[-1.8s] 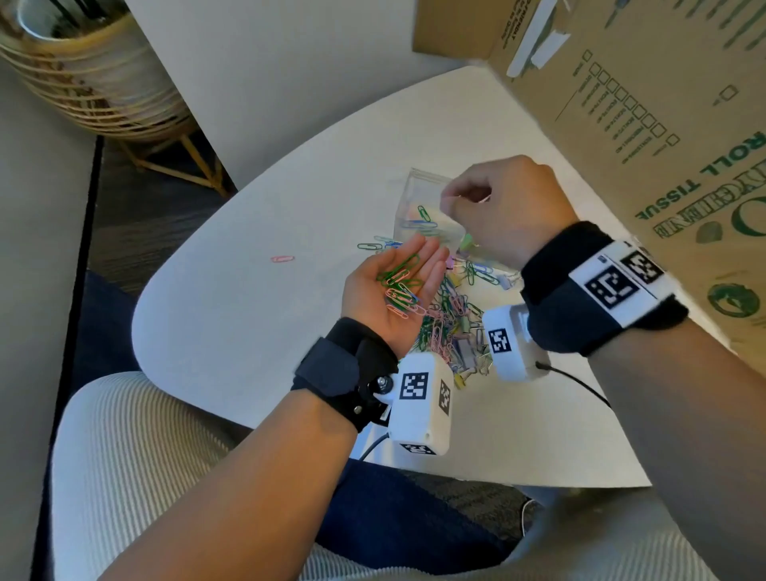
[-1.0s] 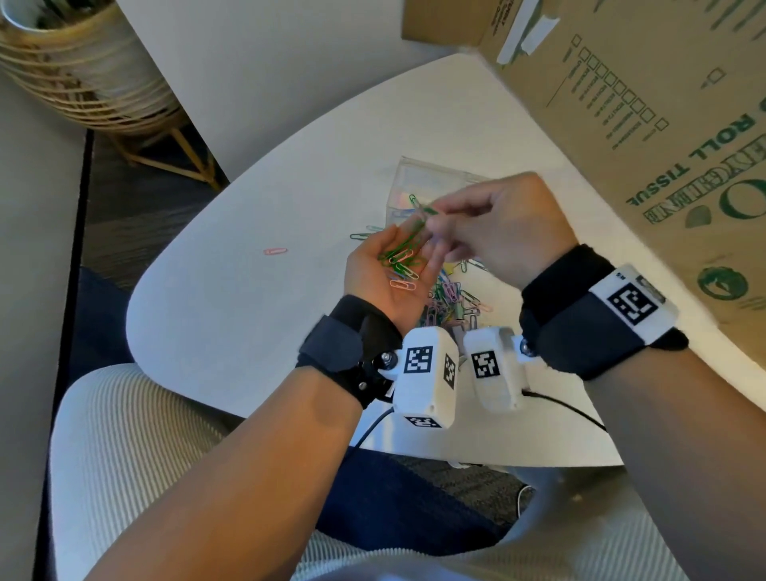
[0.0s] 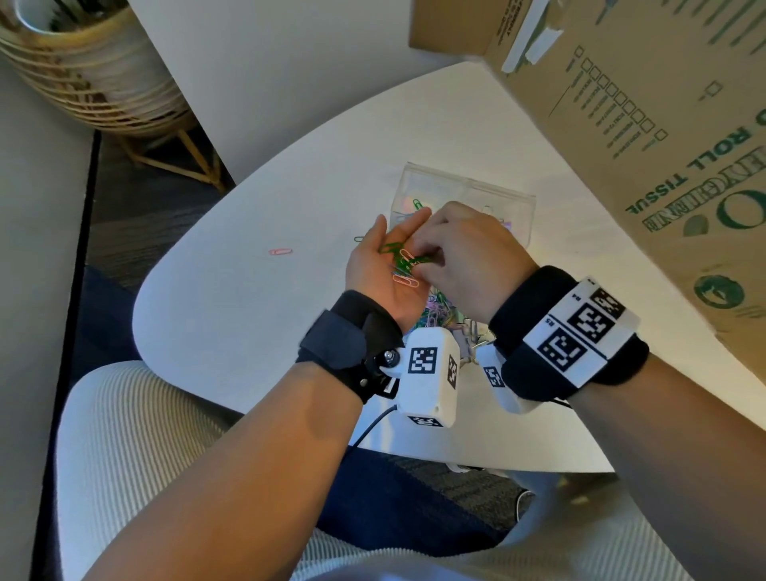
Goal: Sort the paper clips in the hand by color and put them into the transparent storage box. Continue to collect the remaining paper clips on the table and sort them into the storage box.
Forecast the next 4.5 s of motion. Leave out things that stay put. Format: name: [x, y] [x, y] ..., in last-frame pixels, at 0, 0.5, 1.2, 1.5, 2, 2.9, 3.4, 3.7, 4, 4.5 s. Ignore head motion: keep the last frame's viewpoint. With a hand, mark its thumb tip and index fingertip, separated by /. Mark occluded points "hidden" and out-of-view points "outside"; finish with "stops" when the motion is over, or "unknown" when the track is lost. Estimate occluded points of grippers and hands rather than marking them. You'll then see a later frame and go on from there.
pile of colorful paper clips: [440, 313] [440, 313] [440, 313] [440, 313] [440, 313] [455, 325] [440, 322] [437, 321] [434, 328] [448, 335]
left hand: [385, 220]/[433, 219] [400, 224]/[439, 217] [388, 235]/[417, 229] [387, 225]/[422, 220] [348, 213]/[367, 202] [407, 328]/[412, 290] [399, 262]/[380, 221] [406, 288]/[403, 260] [406, 277]/[404, 236] [415, 300]/[418, 278]
right hand: [412, 264]/[404, 250] [415, 262]/[404, 261] [426, 179]/[434, 168] [393, 259]/[385, 252] [421, 182]/[423, 182] [475, 311]/[475, 278] [455, 296]/[442, 276] [445, 281]/[434, 251] [460, 284]/[435, 275] [494, 302]/[484, 282]

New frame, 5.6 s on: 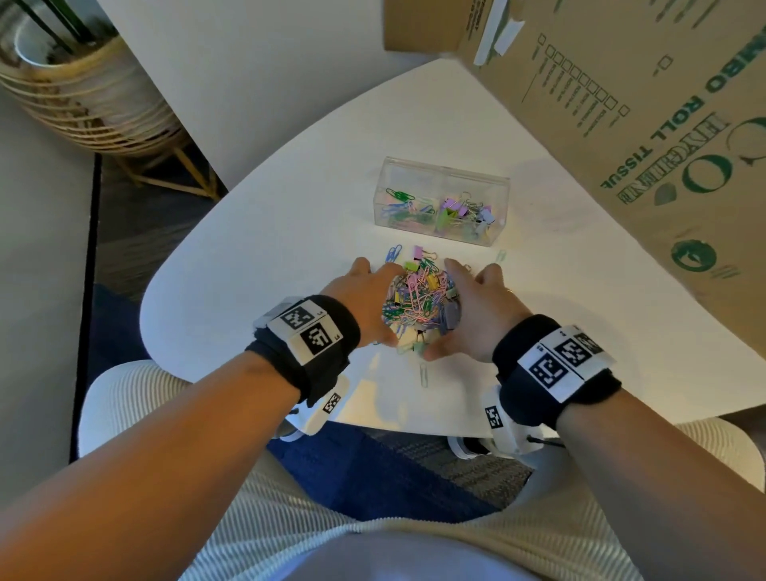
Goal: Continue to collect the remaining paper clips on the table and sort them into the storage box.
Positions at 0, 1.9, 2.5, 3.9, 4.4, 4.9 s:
pile of colorful paper clips: [419, 300] [419, 222] [414, 226] [392, 257] [400, 251] [403, 254]
pale blue binder clip: [451, 314] hidden [436, 240] [485, 203] hidden hidden
teal binder clip: hidden hidden hidden [404, 240] [416, 229] [427, 234]
yellow binder clip: hidden hidden [415, 209] [395, 247] [403, 236] [413, 239]
purple binder clip: hidden hidden hidden [378, 254] [385, 244] [394, 244]
left hand: [403, 339]/[400, 267] [421, 205]/[438, 204] [407, 195]/[439, 189] [386, 233]/[416, 228] [395, 221]/[427, 217] [404, 223]/[439, 215]
right hand: [418, 357]/[446, 260] [426, 247]/[400, 210] [415, 140]/[412, 138] [489, 197]/[492, 192] [445, 203]/[439, 199] [426, 235]/[410, 224]

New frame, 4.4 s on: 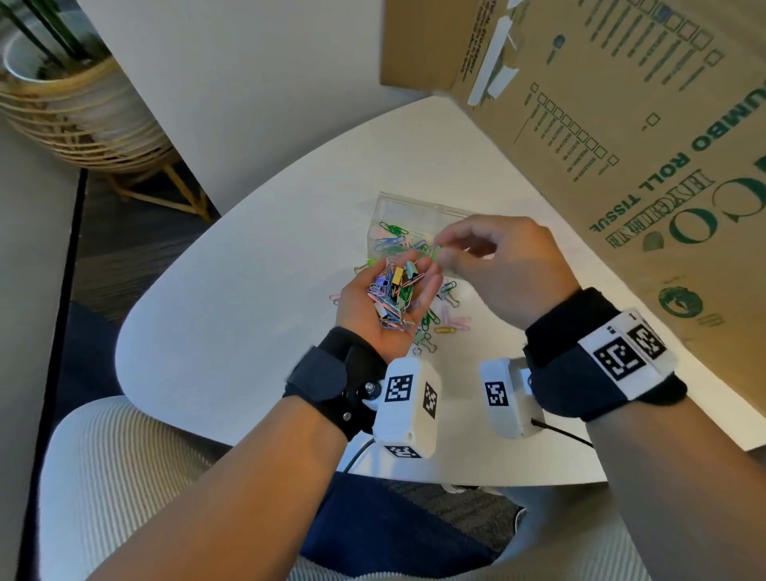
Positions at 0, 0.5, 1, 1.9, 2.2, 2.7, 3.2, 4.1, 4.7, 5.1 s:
pile of colorful paper clips: [395, 295] [399, 300] [405, 300] [404, 305] [402, 302] [401, 304] [399, 302] [401, 301] [406, 305] [407, 309]
teal binder clip: [410, 270] [422, 277] [438, 277] hidden hidden hidden hidden hidden hidden hidden
yellow binder clip: [397, 276] [408, 280] [416, 281] [415, 284] [420, 267] [484, 208] hidden hidden hidden hidden
purple binder clip: [379, 283] [388, 285] [393, 288] [394, 290] [393, 286] [391, 289] [391, 285] [390, 287] [398, 286] [402, 289]
left hand: [390, 260]/[422, 258] [399, 263]/[435, 259] [402, 265]/[437, 260] [400, 272]/[436, 263] [401, 267]/[435, 262] [401, 269]/[437, 270] [397, 267]/[430, 262] [401, 267]/[435, 266] [401, 267]/[438, 260] [405, 270]/[437, 266]
right hand: [441, 248]/[436, 244] [421, 277]/[405, 266] [433, 285]/[441, 272] [422, 285]/[403, 275] [419, 273]/[409, 266] [484, 206]/[492, 208] [416, 291]/[412, 287] [486, 223]/[487, 211] [417, 278]/[409, 272] [398, 292]/[393, 284]

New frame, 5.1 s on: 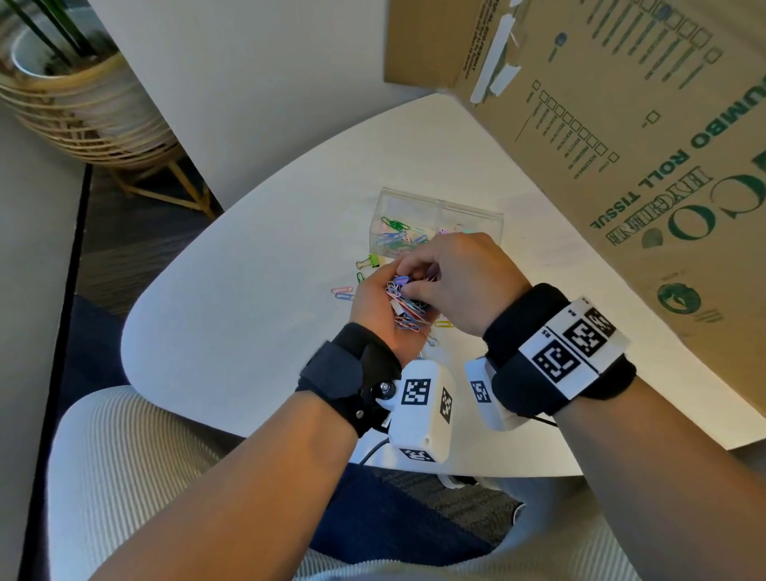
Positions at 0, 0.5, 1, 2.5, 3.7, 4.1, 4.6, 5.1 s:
pile of colorful paper clips: [407, 302] [405, 292] [408, 296] [402, 288] [393, 282] [387, 286] [373, 295] [369, 289]
purple binder clip: [402, 283] [453, 224] [464, 231] hidden hidden hidden hidden hidden
white binder clip: [396, 308] [391, 303] [393, 309] [443, 241] hidden hidden hidden hidden
left hand: [406, 264]/[437, 260] [402, 256]/[435, 253] [406, 263]/[437, 263] [404, 253]/[434, 249] [390, 253]/[415, 244] [384, 253]/[412, 243] [363, 266]/[392, 258] [359, 260]/[391, 247]
right hand: [399, 285]/[394, 277] [464, 221]/[452, 222] [470, 220]/[467, 217] [449, 245]/[439, 231] [391, 309]/[399, 276] [403, 293]/[400, 277] [406, 211]/[410, 203] [379, 278]/[388, 270]

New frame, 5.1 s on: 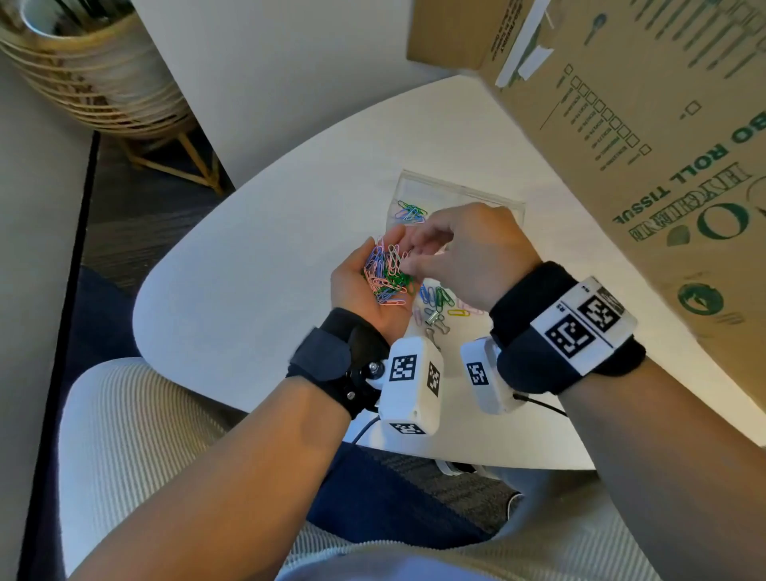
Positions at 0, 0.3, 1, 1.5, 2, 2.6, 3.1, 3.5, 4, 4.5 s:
right hand: [400, 262]/[409, 255] [397, 275]/[393, 256] [434, 177]/[433, 173] [383, 279]/[386, 253] [404, 271]/[396, 251] [438, 180]/[440, 165] [417, 225]/[412, 224] [394, 278]/[388, 252] [416, 257]/[420, 242] [430, 180]/[434, 171]

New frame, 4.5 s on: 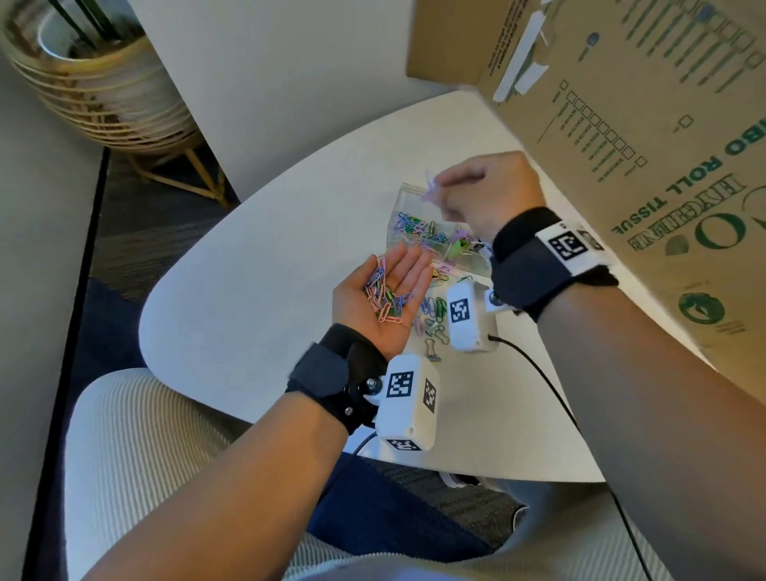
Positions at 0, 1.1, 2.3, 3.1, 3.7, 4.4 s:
pile of colorful paper clips: [384, 294] [393, 285] [383, 276] [379, 295] [385, 295] [388, 285]
left hand: [379, 259]/[409, 253] [383, 247]/[416, 235] [381, 241]/[414, 232] [376, 257]/[407, 248] [372, 258]/[414, 247] [381, 243]/[419, 232]
right hand: [429, 194]/[432, 186] [413, 255]/[414, 247] [391, 293]/[388, 294] [426, 191]/[427, 184] [393, 273]/[386, 257] [399, 279]/[387, 267]

